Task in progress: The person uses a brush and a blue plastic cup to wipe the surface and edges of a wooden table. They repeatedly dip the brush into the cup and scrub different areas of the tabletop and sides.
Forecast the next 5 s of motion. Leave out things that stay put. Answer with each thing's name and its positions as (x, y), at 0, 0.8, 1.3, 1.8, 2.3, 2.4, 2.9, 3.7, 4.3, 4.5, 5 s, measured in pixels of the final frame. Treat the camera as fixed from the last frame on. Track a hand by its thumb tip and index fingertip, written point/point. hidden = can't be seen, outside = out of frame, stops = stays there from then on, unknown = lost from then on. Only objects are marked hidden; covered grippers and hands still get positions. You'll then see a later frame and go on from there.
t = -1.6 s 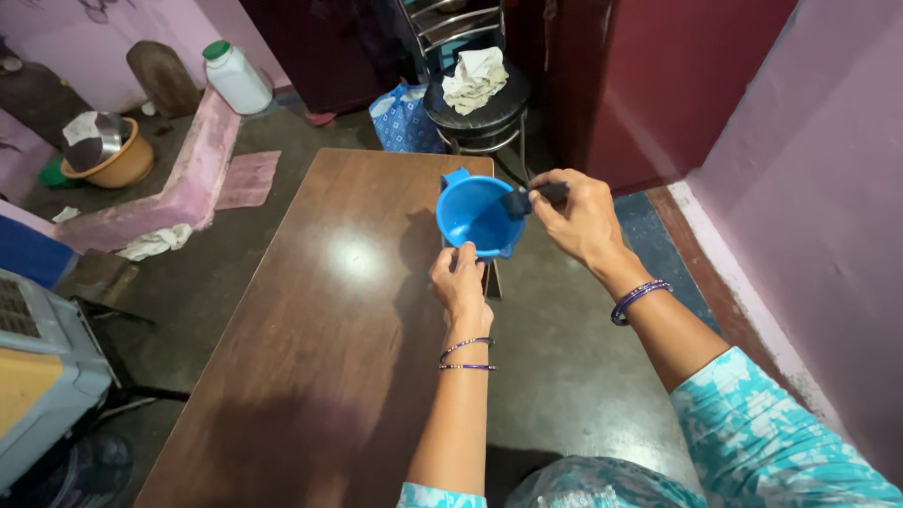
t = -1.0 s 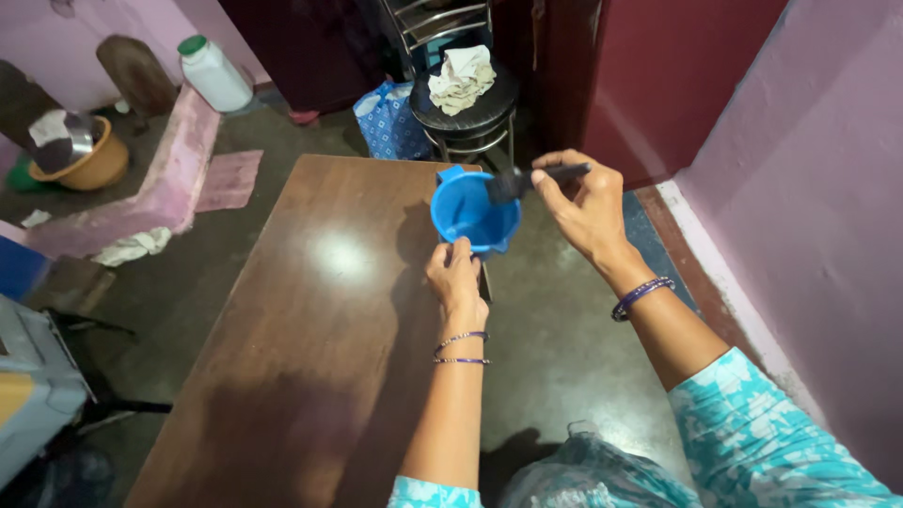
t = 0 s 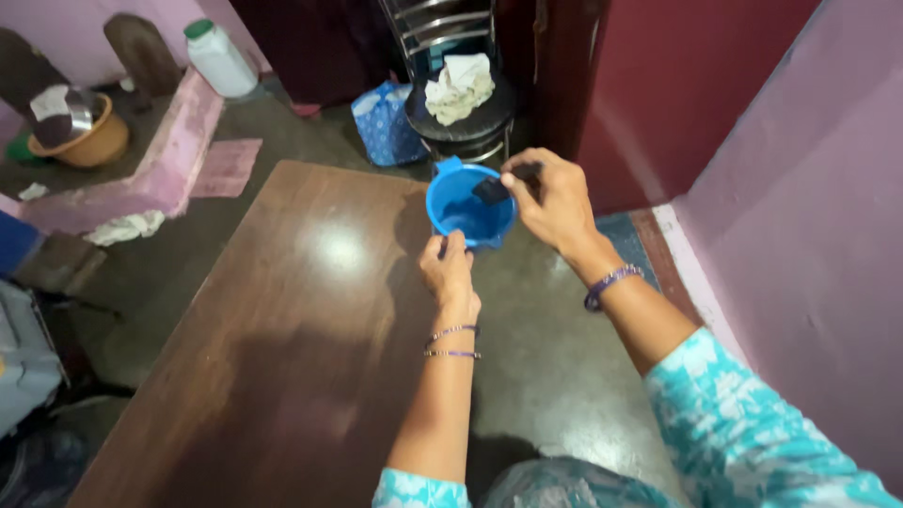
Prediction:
blue plastic cup: (470, 206) (445, 212) (404, 200) (394, 185) stops
dark-handled paintbrush: (508, 181) (514, 169) (500, 184) (523, 204) (520, 213) (518, 209) (513, 215) (509, 215) (509, 201) (509, 214) (513, 201)
left hand: (459, 231)/(462, 239) (433, 236)/(436, 240) (391, 219)/(393, 227) (364, 221)/(387, 221) (423, 264)/(428, 235) stops
right hand: (507, 178)/(510, 174) (530, 149)/(527, 152) (532, 180)/(522, 185) (551, 202)/(541, 206) (537, 206)/(532, 212) (534, 205)/(529, 212) (527, 207)/(522, 212) (523, 203)/(519, 206) (521, 195)/(517, 198) (523, 202)/(520, 211) (523, 194)/(518, 198)

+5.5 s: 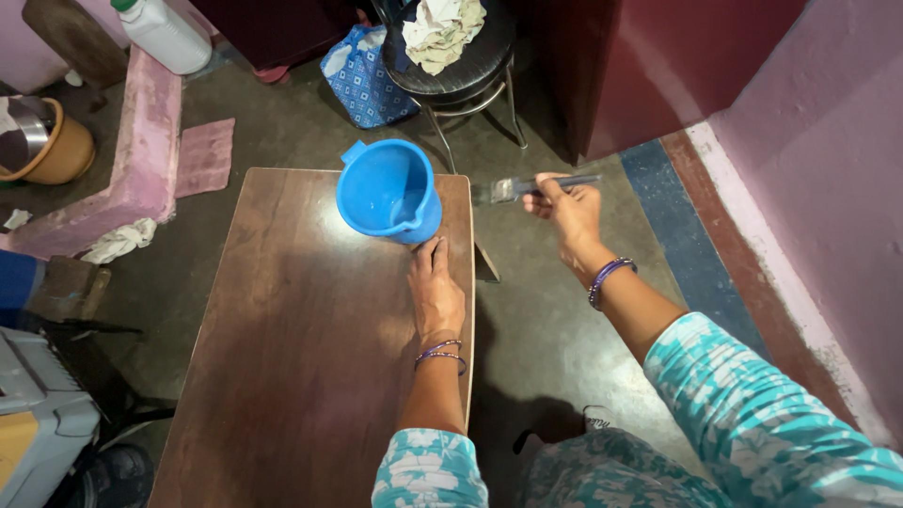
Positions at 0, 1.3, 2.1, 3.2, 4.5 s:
dark-handled paintbrush: (533, 186) (532, 210) (535, 250) (543, 287) (548, 308)
left hand: (444, 273)/(445, 239) (444, 274)/(446, 239) (442, 278)/(443, 243) (440, 317)/(439, 284) (439, 317)/(441, 284)
right hand: (545, 177)/(538, 178) (539, 200)/(532, 201) (541, 241)/(534, 243) (555, 279)/(548, 277) (559, 299)/(552, 297)

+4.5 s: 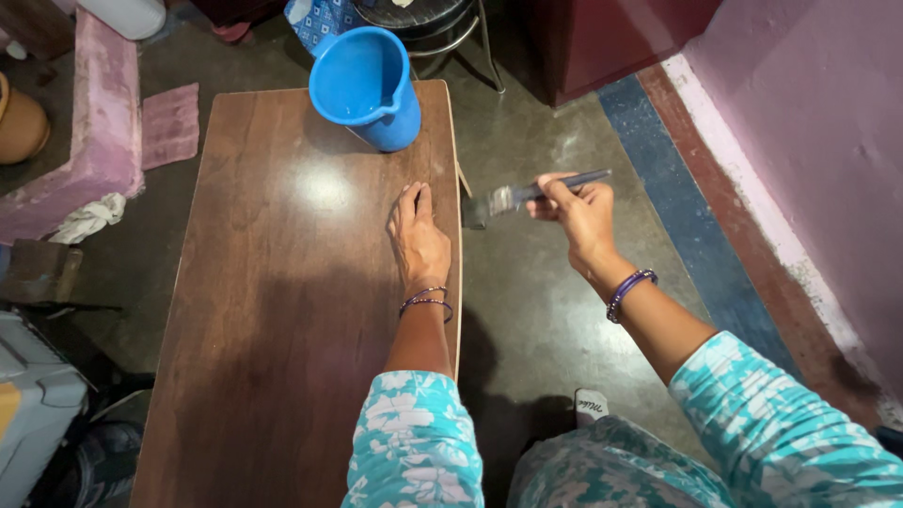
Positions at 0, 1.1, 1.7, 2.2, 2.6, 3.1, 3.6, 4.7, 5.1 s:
dark-handled paintbrush: (533, 193) (495, 99) (525, 125) (499, 121) (511, 178) (526, 240) (532, 261) (529, 290) (535, 286)
left hand: (426, 220)/(426, 186) (427, 220)/(425, 184) (427, 220)/(425, 185) (427, 222)/(424, 187) (426, 223)/(423, 186) (427, 223)/(425, 186) (414, 296)/(415, 259) (415, 311)/(416, 275) (413, 311)/(415, 275)
right hand: (544, 180)/(537, 182) (498, 96)/(496, 89) (534, 121)/(528, 119) (504, 118)/(498, 110) (519, 176)/(509, 170) (538, 233)/(526, 230) (553, 255)/(538, 254) (549, 274)/(534, 277) (550, 274)/(535, 275)

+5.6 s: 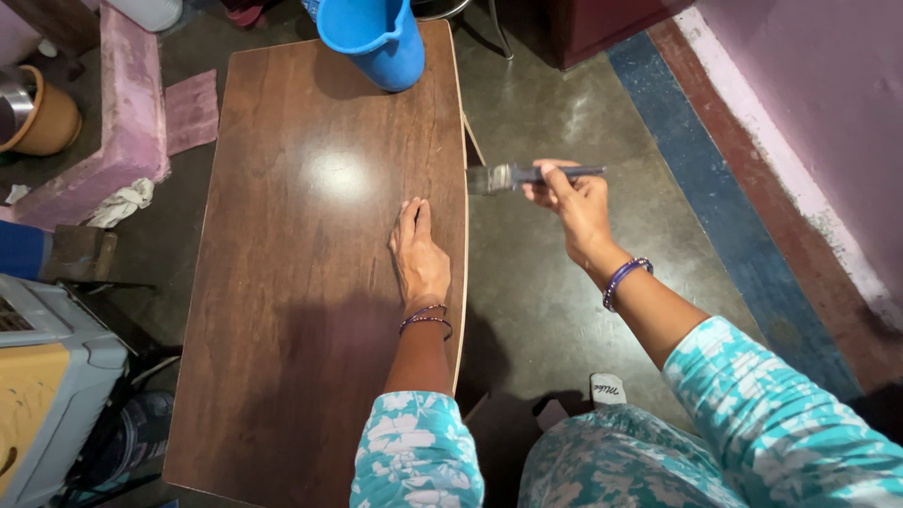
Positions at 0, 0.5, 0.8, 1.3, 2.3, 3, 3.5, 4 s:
dark-handled paintbrush: (533, 175) (532, 161) (533, 188) (535, 153) (530, 206) (532, 242) (526, 275) (521, 278)
left hand: (424, 236)/(424, 202) (424, 235)/(423, 201) (423, 238)/(422, 204) (423, 236)/(423, 202) (422, 234)/(421, 200) (425, 244)/(425, 205) (419, 306)/(418, 275) (417, 304)/(420, 275)
right hand: (549, 167)/(537, 167) (548, 154)/(537, 152) (548, 172)/(536, 178) (546, 150)/(538, 145) (544, 190)/(534, 194) (546, 241)/(539, 232) (538, 275)/(533, 263) (534, 278)/(529, 269)

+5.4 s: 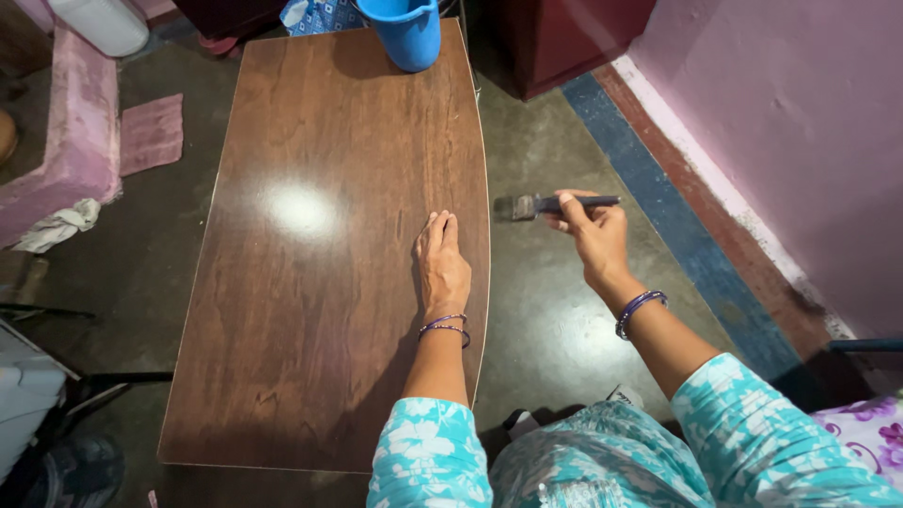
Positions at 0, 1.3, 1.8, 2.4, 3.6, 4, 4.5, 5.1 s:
dark-handled paintbrush: (555, 205) (546, 219) (548, 218) (554, 203) (595, 126) (604, 81) (565, 23) outside
right hand: (568, 196)/(558, 195) (554, 208)/(548, 209) (555, 206)/(547, 207) (564, 189)/(554, 193) (609, 112)/(597, 116) (619, 64)/(605, 70) (575, 6)/(566, 14) outside

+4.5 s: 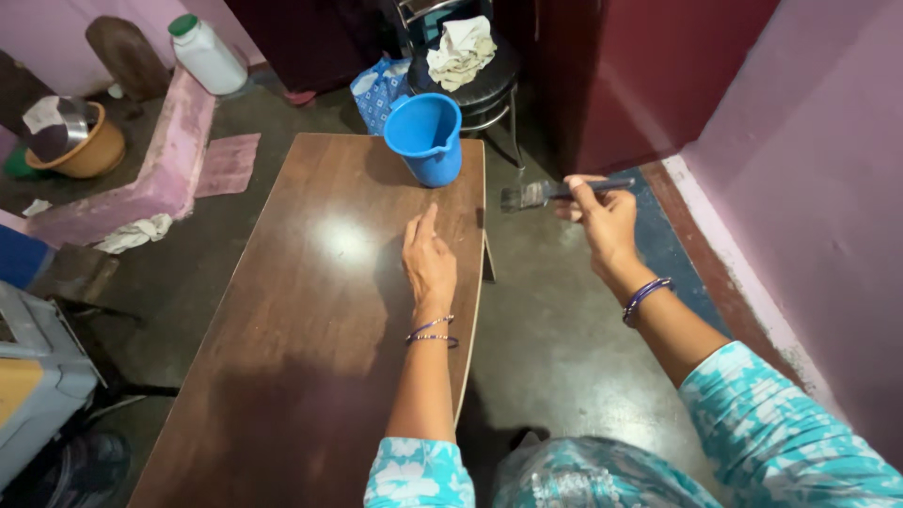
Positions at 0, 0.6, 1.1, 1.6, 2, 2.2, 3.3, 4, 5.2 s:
blue plastic cup: (425, 137) (425, 137) (419, 134) (349, 146) (324, 142) (316, 140) (318, 148) stops
dark-handled paintbrush: (563, 190) (524, 140) (507, 81) (445, 75) (397, 73) (382, 65) (330, 66) (318, 65) (314, 80)
left hand: (431, 238)/(432, 204) (428, 178)/(406, 137) (442, 146)/(428, 137) (376, 148)/(363, 143) (352, 137)/(342, 132) (350, 127)/(340, 121) (348, 114)/(342, 112) (378, 132)/(358, 133) (364, 138)/(345, 134)
right hand: (573, 180)/(566, 180) (532, 128)/(527, 132) (516, 65)/(507, 74) (450, 58)/(445, 70) (399, 56)/(396, 67) (382, 49)/(379, 62) (322, 51)/(323, 66) (311, 52)/(311, 64) (310, 71)/(310, 81)

